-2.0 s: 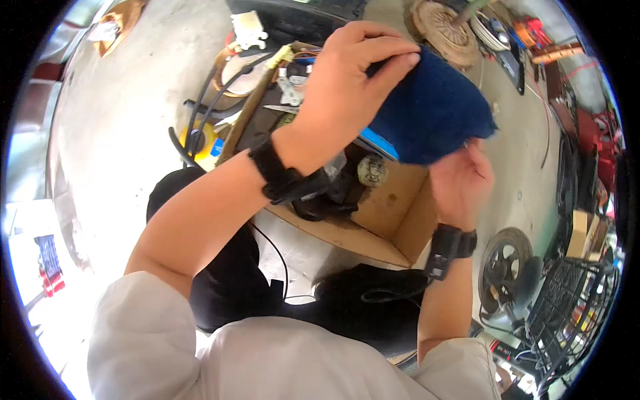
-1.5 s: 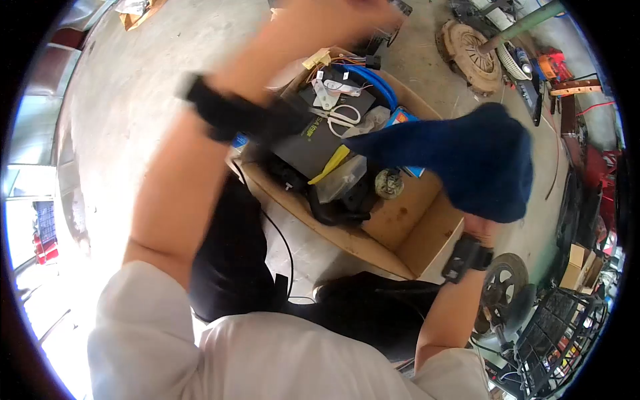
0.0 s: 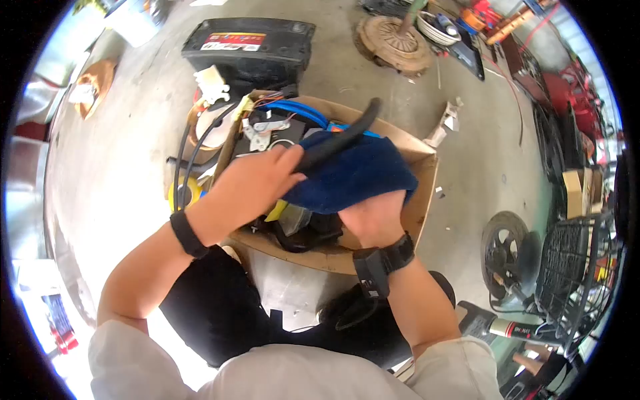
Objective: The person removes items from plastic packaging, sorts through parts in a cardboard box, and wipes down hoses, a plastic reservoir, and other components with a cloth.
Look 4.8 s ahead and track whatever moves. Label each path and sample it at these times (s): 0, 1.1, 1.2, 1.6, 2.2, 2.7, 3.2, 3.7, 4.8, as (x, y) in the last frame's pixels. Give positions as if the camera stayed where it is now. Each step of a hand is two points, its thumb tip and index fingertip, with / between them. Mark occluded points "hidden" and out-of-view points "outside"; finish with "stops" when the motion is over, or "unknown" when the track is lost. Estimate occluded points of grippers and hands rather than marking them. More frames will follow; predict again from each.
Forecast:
dark blue cloth: (358, 175) (447, 157) (455, 159) (420, 160) (402, 169) (416, 163) (426, 160) (423, 161) (423, 142)
short black rubber hose: (325, 149) (423, 177) (423, 181) (390, 147) (377, 182) (384, 181) (382, 193) (374, 192) (355, 140)
left hand: (297, 178)/(296, 153) (419, 197)/(422, 169) (427, 205)/(427, 174) (369, 183)/(377, 154) (380, 204)/(370, 178) (382, 209)/(380, 178) (377, 224)/(383, 188) (372, 226)/(371, 192) (343, 193)/(336, 158)
right hand: (381, 146)/(357, 133) (457, 138)/(449, 136) (468, 144)/(455, 142) (437, 140)/(410, 127) (421, 155)/(406, 144) (433, 145)/(424, 132) (441, 139)/(431, 132) (436, 134)/(428, 130) (449, 132)/(428, 117)

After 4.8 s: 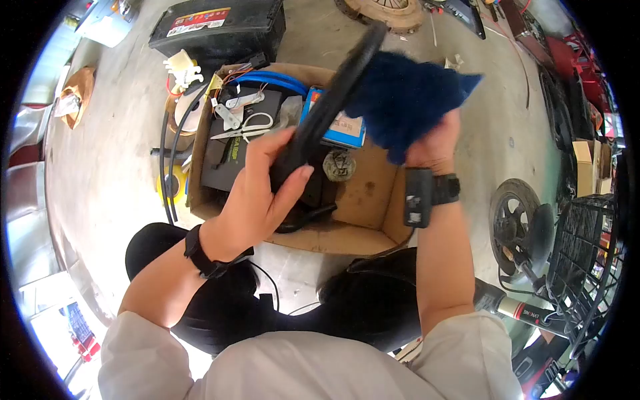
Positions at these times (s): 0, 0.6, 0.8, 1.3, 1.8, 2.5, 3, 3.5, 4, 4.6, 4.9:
dark blue cloth: (410, 100) (345, 133) (299, 167) (375, 130) (435, 105) (321, 141) (354, 127) (324, 120) (466, 68) (460, 105) (450, 114)
short black rubber hose: (328, 105) (340, 128) (295, 161) (272, 70) (308, 183) (295, 201) stops
left hand: (304, 173)/(288, 131) (266, 135)/(290, 93) (253, 142)/(282, 108) (207, 95)/(197, 85) (286, 199)/(275, 185) (299, 126)/(296, 131) (259, 100)/(261, 88) (228, 86)/(224, 78) (163, 91)/(165, 76) (180, 176)/(174, 172) (175, 168)/(174, 174)
right hand: (442, 86)/(415, 70) (337, 112)/(325, 108) (293, 195)/(279, 154) (386, 151)/(377, 132) (465, 89)/(457, 78) (357, 120)/(347, 114) (482, 96)/(447, 67) (396, 112)/(358, 92) (531, 90)/(506, 58) (519, 116)/(510, 92) (501, 111)/(494, 88)

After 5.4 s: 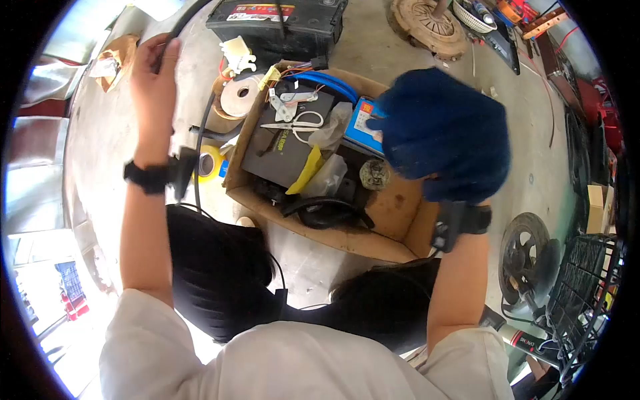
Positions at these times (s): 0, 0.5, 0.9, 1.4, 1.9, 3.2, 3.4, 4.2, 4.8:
dark blue cloth: (445, 132) (434, 136) (493, 151) (450, 152) (479, 147) (477, 160) (523, 161) (502, 164) (495, 153)
long thin black hose: (198, 6) (413, 163) (389, 109) (412, 161) (235, 108) (276, 100) (276, 136) (291, 187) (290, 170)
left hand: (175, 42)/(169, 38) (383, 187)/(394, 166) (292, 99)/(294, 66) (380, 176)/(377, 158) (154, 24)/(190, 23) (115, 49)/(127, 54) (215, 52)/(245, 60) (297, 181)/(284, 169) (201, 159)/(193, 161)
right hand: (432, 127)/(429, 98) (418, 132)/(416, 122) (480, 130)/(476, 128) (464, 130)/(425, 119) (485, 141)/(477, 109) (482, 144)/(493, 120) (539, 160)/(552, 141) (522, 155)/(525, 137) (501, 145)/(515, 133)

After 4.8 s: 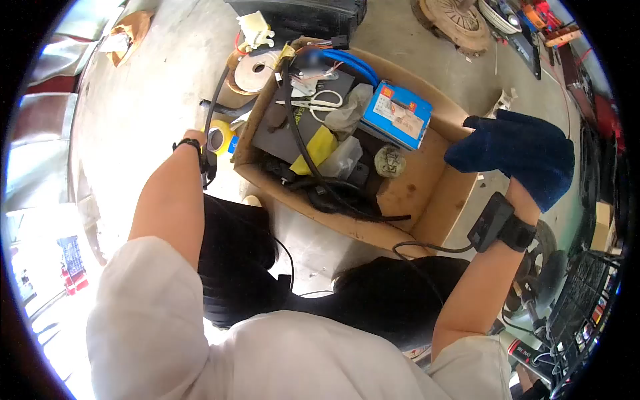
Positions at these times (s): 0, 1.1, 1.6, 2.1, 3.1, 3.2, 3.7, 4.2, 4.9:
dark blue cloth: (520, 152) (491, 129) (404, 132) (496, 144) (411, 131) (395, 145) (433, 151) (495, 156) (543, 167)
medium black rubber hose: (207, 125) (174, 72) (456, 96) (449, 164) (387, 61) (375, 64) (315, 66) (361, 85) (359, 161)
left hand: (210, 134)/(201, 136) (176, 89)/(165, 88) (379, 150)/(383, 119) (417, 197)/(423, 168) (403, 68)/(406, 61) (397, 69)/(395, 71) outside outside (357, 136)/(360, 149)
right hand: (527, 144)/(542, 134) (489, 116)/(487, 100) (391, 134)/(392, 118) (481, 126)/(489, 132) (369, 123)/(371, 98) (352, 132)/(350, 102) (409, 156)/(409, 133) (475, 134)/(496, 121) (528, 154)/(535, 148)

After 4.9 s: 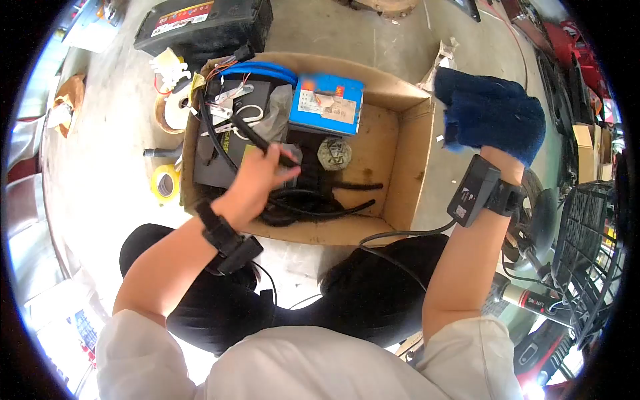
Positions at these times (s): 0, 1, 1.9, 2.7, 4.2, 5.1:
dark blue cloth: (495, 115) (451, 104) (418, 92) (414, 132) (393, 138) (476, 116)
medium black rubber hose: (295, 167) (297, 190) stops
thick bent sleeved black hose: (174, 153) (174, 153) (147, 72) outside (236, 58) (123, 48)
left hand: (276, 146)/(285, 158) (165, 156)/(162, 153) (110, 105)/(115, 117) (64, 97)/(132, 67) (178, 119)/(143, 78) (141, 38)/(142, 54)
right hand: (472, 105)/(479, 95) (476, 85)/(461, 74) (408, 76)/(399, 52) (420, 93)/(417, 87) (360, 130)/(357, 100) (488, 109)/(482, 75)

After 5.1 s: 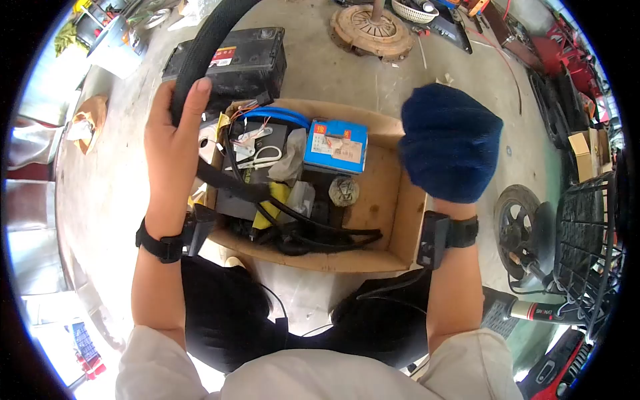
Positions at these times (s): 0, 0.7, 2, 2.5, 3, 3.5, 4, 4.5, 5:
dark blue cloth: (450, 142) (415, 157) (382, 180) (493, 140) (456, 140) (452, 142) (423, 142) (426, 142) (376, 134)
thick bent sleeved black hose: (188, 85) (193, 155) (230, 146) (265, 182) (279, 228) (283, 226) (289, 226) (278, 242) (278, 242)
left hand: (205, 81)/(197, 93) (158, 75)/(175, 90) (186, 90)/(205, 102) (253, 152)/(266, 167) (299, 225)/(306, 234) (322, 242)/(326, 255) (318, 239)/(311, 228) (238, 141)/(261, 122) (207, 217)/(210, 202)
right hand: (457, 135)/(453, 109) (418, 149)/(414, 118) (347, 181)/(356, 159) (473, 142)/(486, 125) (459, 152)/(470, 133) (441, 145)/(450, 117) (409, 133)/(406, 98) (427, 126)/(429, 93) (356, 131)/(355, 91)

